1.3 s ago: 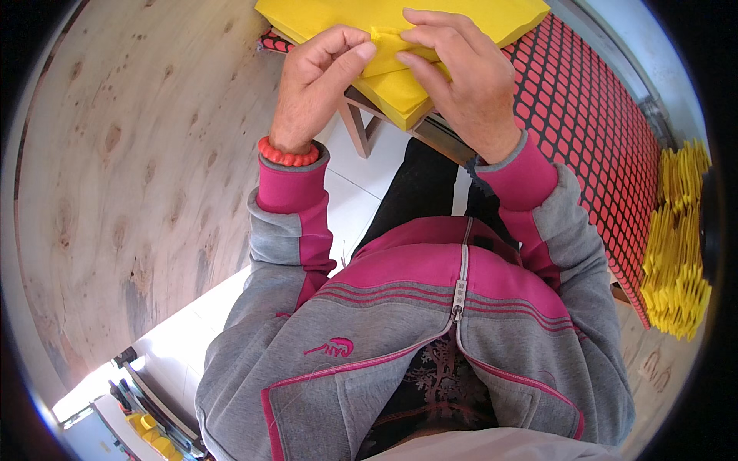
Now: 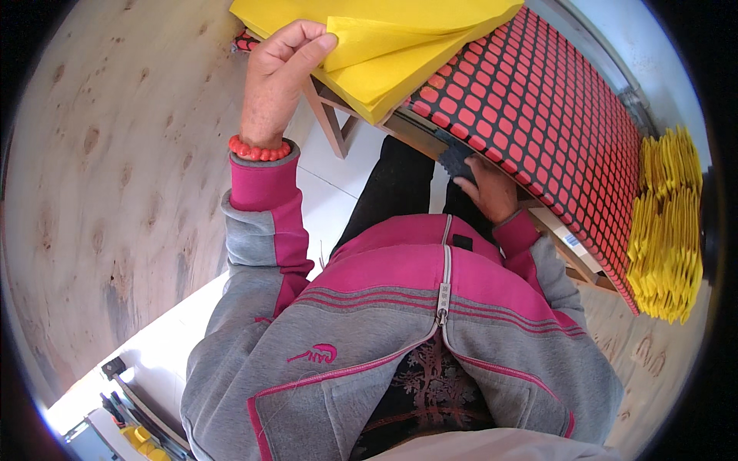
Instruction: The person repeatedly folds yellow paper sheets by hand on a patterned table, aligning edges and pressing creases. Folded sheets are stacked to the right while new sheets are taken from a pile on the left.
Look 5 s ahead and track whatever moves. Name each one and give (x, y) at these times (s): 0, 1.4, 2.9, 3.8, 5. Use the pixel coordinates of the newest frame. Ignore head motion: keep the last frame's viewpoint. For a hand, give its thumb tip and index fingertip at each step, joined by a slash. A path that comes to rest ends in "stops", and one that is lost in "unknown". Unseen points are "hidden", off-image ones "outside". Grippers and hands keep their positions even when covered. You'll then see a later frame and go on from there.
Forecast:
thin bunch of yellow paper sheets: (375, 16) outside (369, 17) outside (587, 144)
left hand: (328, 39)/(335, 38) (329, 35)/(336, 39) (334, 37)/(335, 39) (339, 62)/(327, 62) (533, 214)/(566, 175)
right hand: (464, 175)/(473, 166) (371, 47)/(374, 31) (399, 63)/(402, 19) (408, 15)/(400, 6) (605, 200)/(607, 181)

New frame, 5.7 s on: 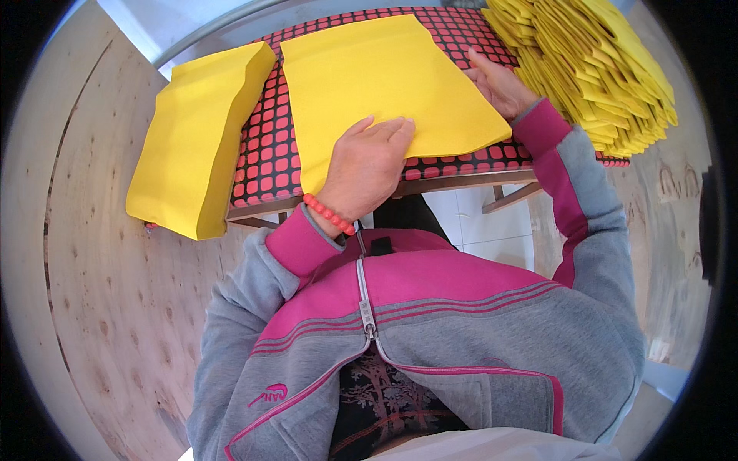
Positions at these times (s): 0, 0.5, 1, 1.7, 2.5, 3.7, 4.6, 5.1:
thin bunch of yellow paper sheets: (375, 90) (393, 105) (399, 103) (392, 102) (404, 102) (425, 88) (423, 85) (434, 86)
left hand: (400, 154)/(414, 121) (369, 81)/(370, 76) (377, 82)/(356, 47) (377, 84)/(361, 50) (388, 87)/(379, 52) (390, 95)/(384, 60) (392, 92)/(381, 59) (387, 94)/(378, 63)
right hand: (462, 53)/(439, 79) (431, 50)/(429, 55) (431, 32)/(432, 41) (422, 33)/(427, 31) (430, 39)/(437, 35) (482, 52)/(479, 62) (485, 68)/(491, 74) (467, 38)/(473, 45)

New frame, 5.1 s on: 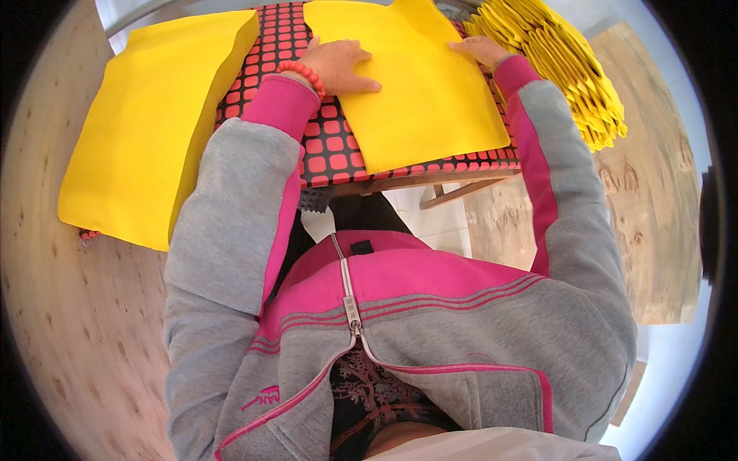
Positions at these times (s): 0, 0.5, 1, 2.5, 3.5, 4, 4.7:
thin bunch of yellow paper sheets: (413, 86) (405, 89) (412, 86) (395, 79) (385, 79) (379, 77) (408, 90)
left hand: (376, 88)/(364, 56) (375, 86)/(359, 55) (374, 81)/(352, 52) (341, 45)/(326, 25) (417, 163)/(426, 137) (307, 112)/(319, 97) (382, 134)/(378, 133)
right hand: (448, 46)/(449, 52) (432, 38)/(430, 34) (448, 41)/(450, 47) (437, 34)/(436, 39) (439, 46)/(433, 46) (446, 72)/(440, 67) (453, 124)/(437, 122)

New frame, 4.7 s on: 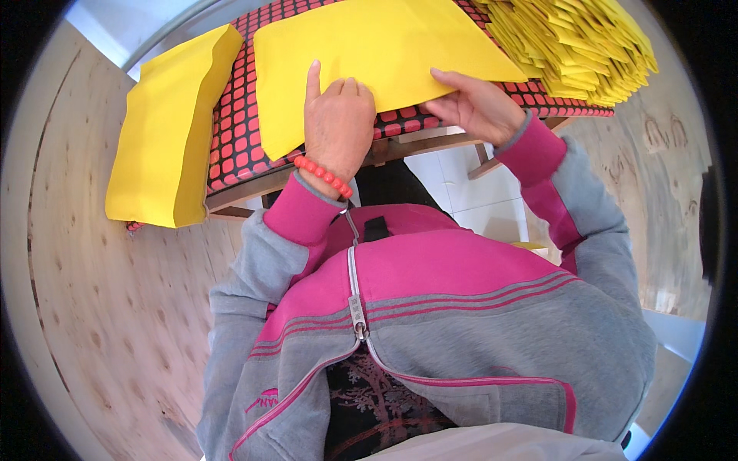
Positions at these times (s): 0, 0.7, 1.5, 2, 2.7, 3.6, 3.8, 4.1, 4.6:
thin bunch of yellow paper sheets: (375, 52) (367, 75) (368, 43) (363, 46) (362, 52) (368, 50) (364, 51) (356, 52) (358, 54)
left hand: (357, 101)/(357, 101) (337, 126)/(344, 108) (252, 90)/(256, 85) (258, 82)/(254, 82) (252, 92)/(247, 78) (251, 89)/(245, 76) (251, 88)/(244, 74) (393, 109)/(383, 61) (391, 118)/(367, 67)
right hand: (433, 75)/(421, 78) (469, 111)/(447, 91) (478, 50)/(477, 52) (462, 45)/(468, 35) (466, 41)/(471, 26) (474, 52)/(475, 32) (475, 53)/(476, 32) (476, 51)/(477, 32) (479, 48)/(483, 33)

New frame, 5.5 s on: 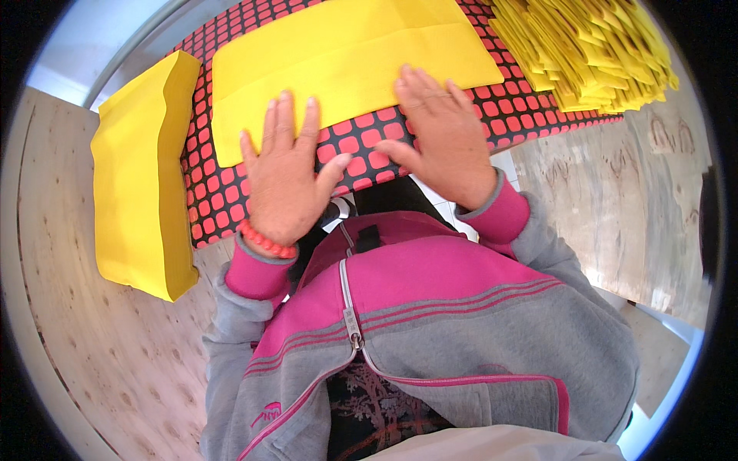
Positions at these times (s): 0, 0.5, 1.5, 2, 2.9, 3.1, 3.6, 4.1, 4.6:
thin bunch of yellow paper sheets: (346, 63) (333, 59) (324, 63) (318, 59) (376, 70) (374, 81) (358, 115) (355, 136) (363, 99)
left hand: (339, 157)/(309, 104) (290, 159)/(244, 120) (287, 161)/(242, 130) (280, 136)/(270, 107) (273, 74)/(280, 50) (284, 118)/(283, 104) (341, 197)/(358, 177) (292, 223)/(310, 189) (248, 81)/(250, 55)
right hand: (382, 143)/(403, 83) (463, 101)/(485, 62) (488, 95)/(495, 62) (431, 97)/(427, 53) (462, 162)/(447, 145) (421, 198)/(410, 181) (393, 249)/(391, 224) (429, 145)/(413, 111) (335, 166)/(327, 155)

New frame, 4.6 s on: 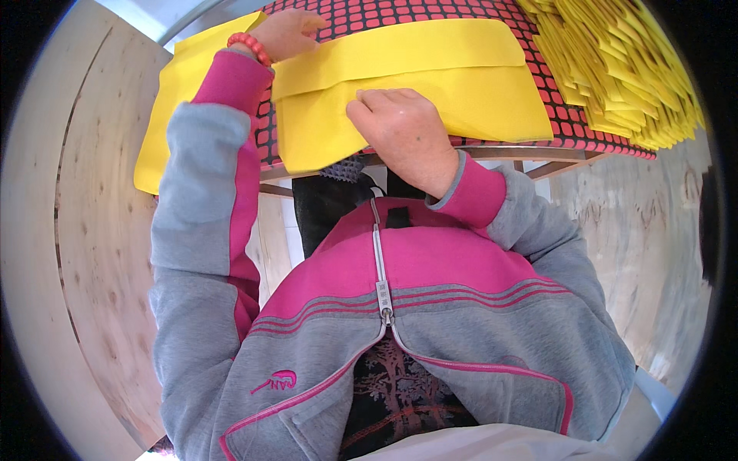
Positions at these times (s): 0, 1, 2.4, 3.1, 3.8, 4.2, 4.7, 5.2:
thin bunch of yellow paper sheets: (409, 81) (391, 86) (391, 64) (391, 65) (393, 65) (388, 68) (394, 71) (401, 62)
left hand: (315, 48)/(321, 29) (310, 142)/(325, 120) (286, 82)/(275, 77) (280, 95)/(269, 78) (278, 95)/(271, 75) (357, 88)/(345, 51) (407, 84)/(389, 45) (401, 81)/(393, 51)
right hand: (372, 126)/(367, 115) (494, 116)/(473, 97) (511, 60)/(520, 64) (510, 55)/(518, 56) (510, 55)/(516, 38) (514, 56)/(517, 40) (513, 58)/(518, 42) (413, 111)/(417, 82)

